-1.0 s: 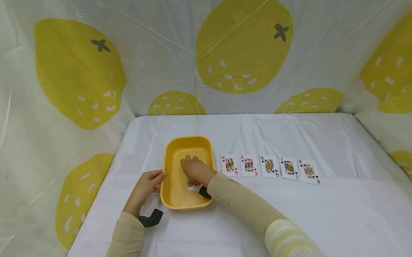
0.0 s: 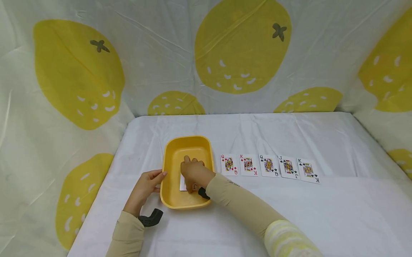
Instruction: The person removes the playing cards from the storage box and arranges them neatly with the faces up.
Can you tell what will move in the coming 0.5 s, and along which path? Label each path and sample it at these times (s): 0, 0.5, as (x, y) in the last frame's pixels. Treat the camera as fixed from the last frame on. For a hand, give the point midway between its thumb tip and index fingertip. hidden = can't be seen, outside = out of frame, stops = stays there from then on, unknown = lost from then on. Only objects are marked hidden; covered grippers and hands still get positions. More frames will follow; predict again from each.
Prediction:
playing card: (186, 181) (185, 169)
right hand: (192, 183) (189, 169)

